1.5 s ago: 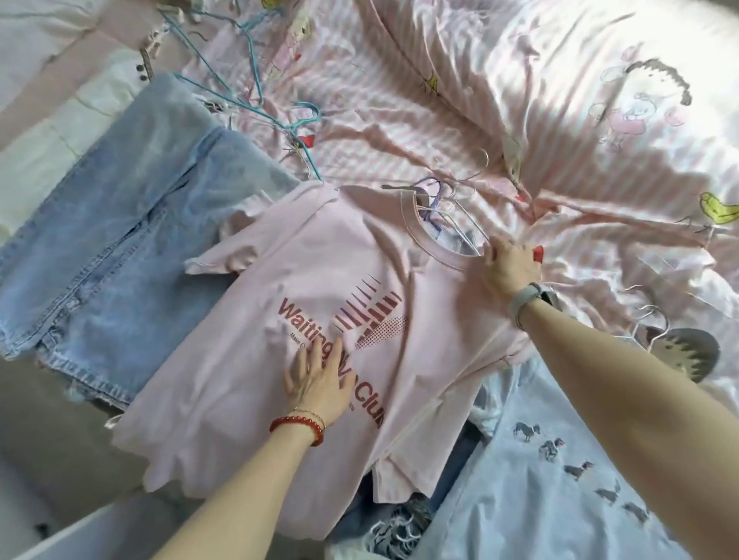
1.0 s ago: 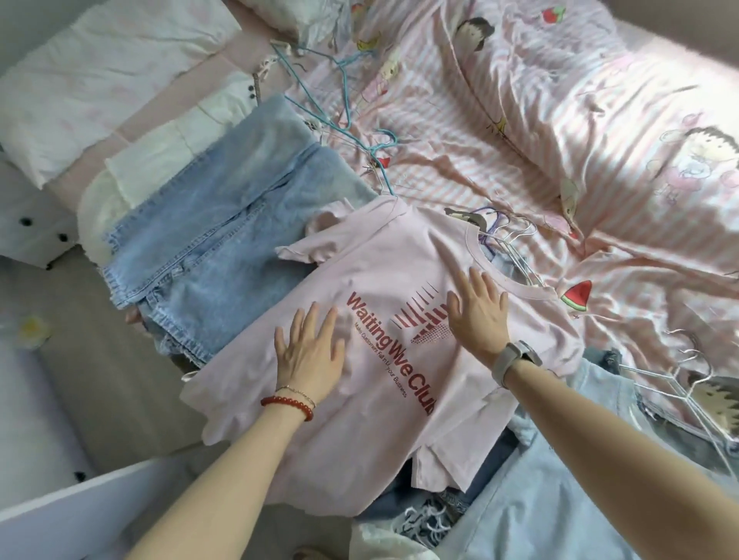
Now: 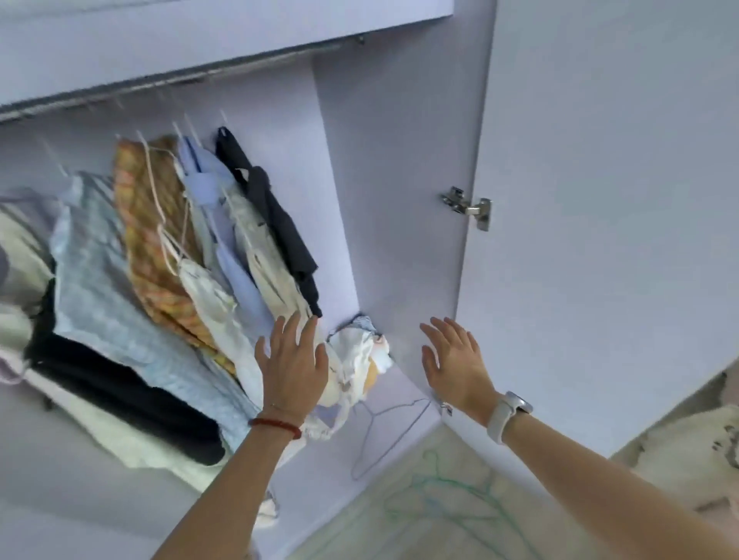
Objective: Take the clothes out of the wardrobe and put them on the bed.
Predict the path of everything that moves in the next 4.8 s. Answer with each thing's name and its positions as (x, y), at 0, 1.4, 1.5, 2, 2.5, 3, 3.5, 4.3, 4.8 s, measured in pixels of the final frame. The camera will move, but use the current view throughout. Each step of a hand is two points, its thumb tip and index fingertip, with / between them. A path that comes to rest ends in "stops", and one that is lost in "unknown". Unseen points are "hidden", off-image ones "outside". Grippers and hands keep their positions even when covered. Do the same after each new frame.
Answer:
black collared top on hanger: (277, 225) (331, 229) (366, 259) (521, 468) outside hidden hidden hidden hidden
left hand: (318, 345)/(311, 319) (299, 212)/(298, 191) (327, 226)/(325, 209) (514, 374)/(523, 376) outside unknown
right hand: (425, 344)/(422, 320) (350, 199)/(355, 198) (387, 231)/(388, 230) (544, 461)/(547, 449) outside unknown

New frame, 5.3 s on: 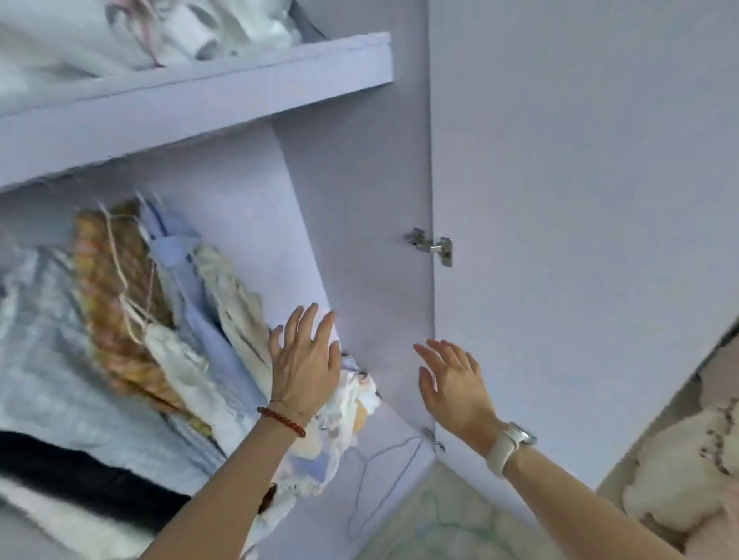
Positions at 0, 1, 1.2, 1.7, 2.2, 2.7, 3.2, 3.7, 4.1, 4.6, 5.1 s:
beige pleated skirt on hanger: (240, 318) (262, 314) (265, 298) (406, 415) outside outside outside outside outside outside outside
left hand: (330, 345)/(328, 319) (185, 322)/(166, 292) (193, 326)/(175, 300) (339, 321)/(332, 300) (554, 435)/(565, 450) outside outside outside outside outside (642, 505)/(636, 469)
right hand: (421, 365)/(415, 338) (219, 217)/(205, 218) (247, 224)/(239, 227) (398, 340)/(403, 352) outside outside unknown

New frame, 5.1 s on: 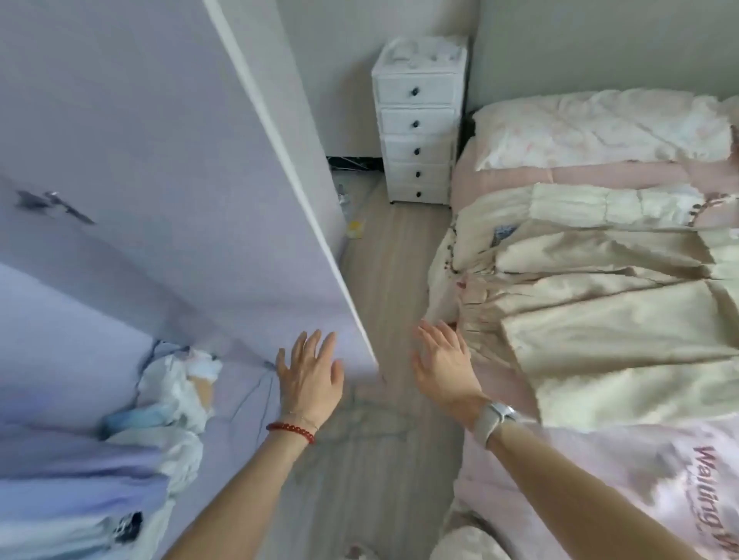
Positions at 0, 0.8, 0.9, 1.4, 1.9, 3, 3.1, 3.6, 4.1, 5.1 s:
lavender-blue shirt on hanger: (75, 473) (75, 473) (75, 473) outside (9, 390) (390, 475) (459, 501) outside (704, 558) outside
left hand: (334, 358)/(331, 330) outside outside outside outside (406, 400)/(401, 404) (520, 418)/(514, 411) outside outside (490, 389)/(488, 356)
right hand: (410, 344)/(410, 316) outside outside outside outside (480, 507)/(479, 498) (604, 547)/(599, 542) outside outside (634, 446)/(645, 418)

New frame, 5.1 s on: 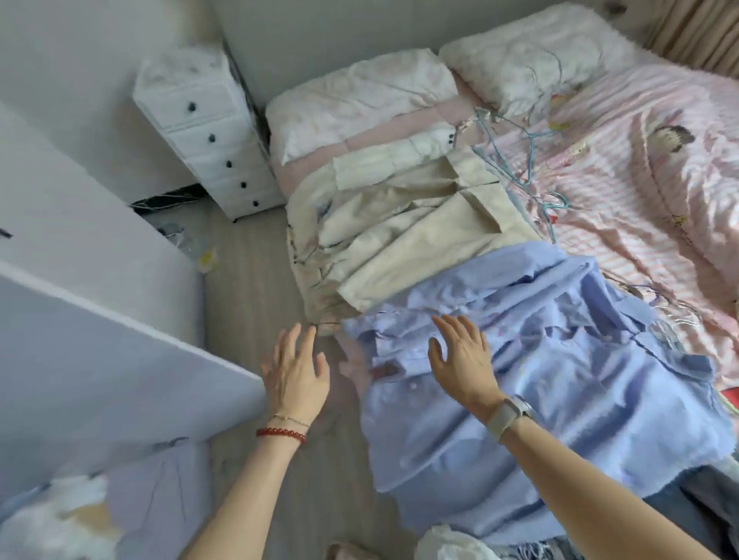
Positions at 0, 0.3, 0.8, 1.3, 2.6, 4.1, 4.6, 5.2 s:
white strappy dress on hanger: outside outside outside outside (18, 549) (307, 244) (234, 72) (307, 85)
left hand: (319, 353)/(310, 326) (34, 500)/(16, 470) unknown
right hand: (431, 339)/(435, 314) (162, 428)/(158, 392) outside unknown

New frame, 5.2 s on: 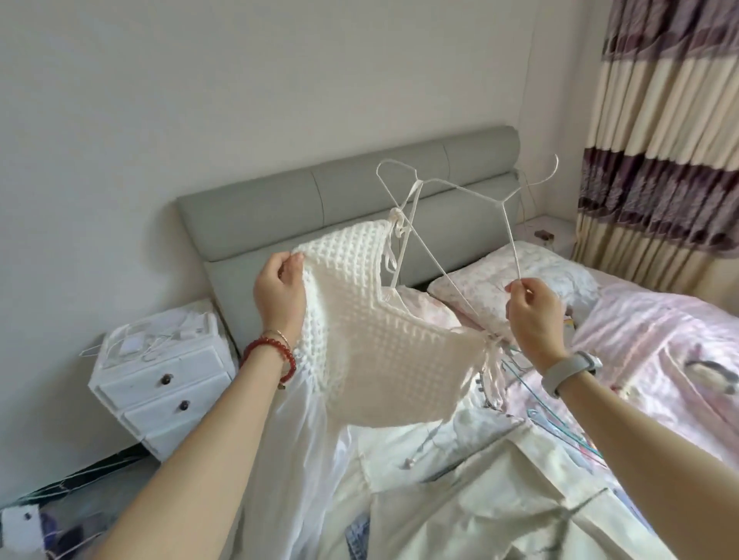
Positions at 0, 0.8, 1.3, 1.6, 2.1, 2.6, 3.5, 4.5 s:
white strappy dress on hanger: (335, 387) (416, 429) (391, 432) stops
left hand: (296, 252)/(302, 264) (442, 426)/(429, 404) (447, 416)/(436, 399) (438, 405)/(433, 382) (392, 540)/(375, 502) outside unknown
right hand: (518, 284)/(504, 289) (544, 389)/(540, 397) (531, 383)/(538, 373) (499, 392)/(503, 371) (439, 530)/(430, 490) outside unknown

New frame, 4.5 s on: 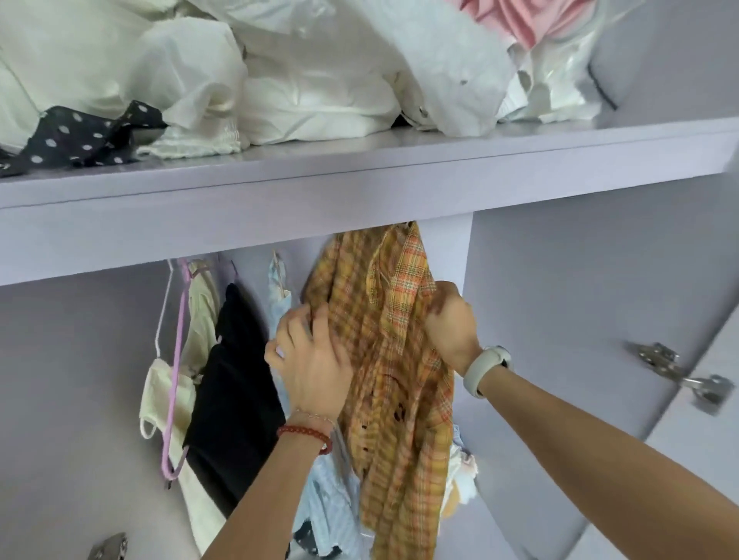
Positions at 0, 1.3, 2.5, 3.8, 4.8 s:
light blue checked skirt on hanger: (318, 485) (318, 485) (318, 485) (318, 485) (300, 413)

